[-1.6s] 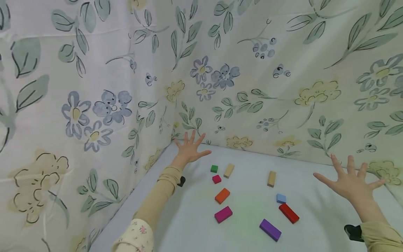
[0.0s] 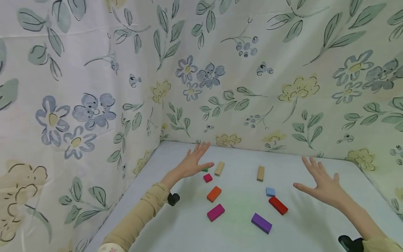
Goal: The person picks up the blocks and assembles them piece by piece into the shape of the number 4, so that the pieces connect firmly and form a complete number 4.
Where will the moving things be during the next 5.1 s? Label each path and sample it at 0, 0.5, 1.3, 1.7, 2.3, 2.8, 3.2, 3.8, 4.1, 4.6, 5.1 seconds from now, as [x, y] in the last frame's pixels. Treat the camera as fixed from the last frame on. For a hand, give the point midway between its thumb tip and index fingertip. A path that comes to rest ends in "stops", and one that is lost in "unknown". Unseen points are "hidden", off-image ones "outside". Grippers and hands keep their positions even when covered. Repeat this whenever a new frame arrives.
long magenta block: [216, 212] [216, 212] [216, 212] [216, 212] [216, 212] [216, 212] [216, 212] [217, 213] [218, 214] [222, 209] [232, 199]
left hand: [211, 154] [215, 165] [221, 196] [219, 208] [218, 212] [217, 213] [217, 214] [217, 214] [217, 214] [221, 209] [231, 199]
right hand: [300, 172] [292, 179] [274, 195] [268, 206] [262, 218] [261, 223] [260, 225] [261, 225] [262, 224] [263, 222] [266, 219]

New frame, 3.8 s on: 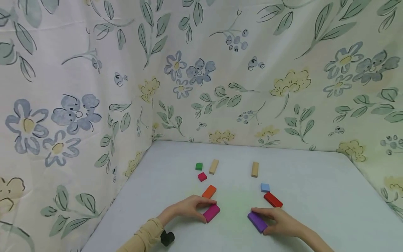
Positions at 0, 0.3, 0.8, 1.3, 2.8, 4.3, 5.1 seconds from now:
long magenta block: [212, 213] [212, 213] [216, 209] [226, 198] [239, 194] stops
long purple block: [258, 222] [257, 222] [257, 220] [260, 216] [260, 215] [257, 216] [253, 215]
left hand: [211, 214] [212, 214] [215, 208] [225, 198] [239, 195] [243, 198] [243, 205]
right hand: [256, 222] [257, 222] [258, 220] [260, 217] [261, 216] [258, 217] [253, 215]

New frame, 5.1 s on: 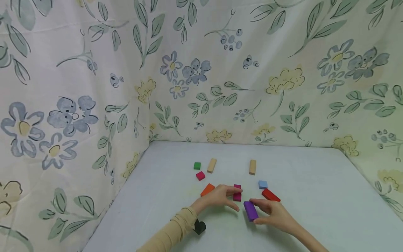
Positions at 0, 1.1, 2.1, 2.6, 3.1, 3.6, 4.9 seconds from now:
long purple block: [251, 211] [241, 208] [238, 208] stops
right hand: [251, 212] [240, 209] [237, 210] [237, 210] [238, 210] [238, 210] [265, 177]

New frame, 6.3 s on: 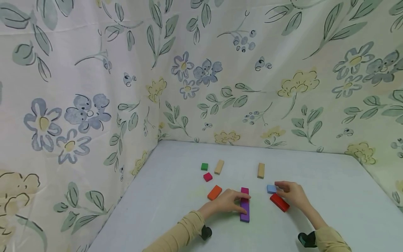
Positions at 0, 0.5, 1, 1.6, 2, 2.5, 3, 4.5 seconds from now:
small light blue block: [272, 189] [272, 189] [273, 188] [270, 182] [263, 176] [252, 170] [247, 176] [245, 185]
right hand: [277, 190] [275, 191] [275, 189] [273, 182] [266, 175] [256, 171] [250, 176] [248, 187]

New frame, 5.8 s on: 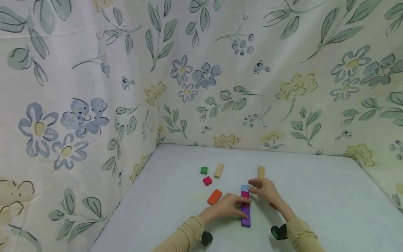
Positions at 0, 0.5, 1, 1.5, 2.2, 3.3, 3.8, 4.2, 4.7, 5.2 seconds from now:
right hand: [249, 187] [253, 183] [266, 177] [273, 177] [290, 179] [292, 197] [289, 203] [289, 204] [287, 207] [286, 208]

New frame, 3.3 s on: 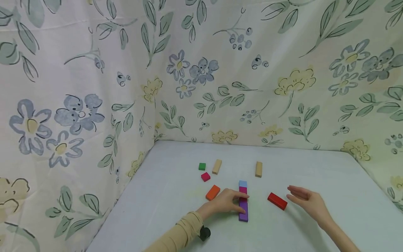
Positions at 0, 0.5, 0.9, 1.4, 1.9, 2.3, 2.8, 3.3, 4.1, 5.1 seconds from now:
long red block: [277, 201] [277, 201] [277, 201] [277, 201] [277, 201] [277, 200] [277, 200] [278, 200] [281, 188] [277, 174]
right hand: [289, 192] [286, 199] [286, 200] [284, 203] [283, 204] [282, 205] [282, 205] [283, 204] [286, 190] [282, 174]

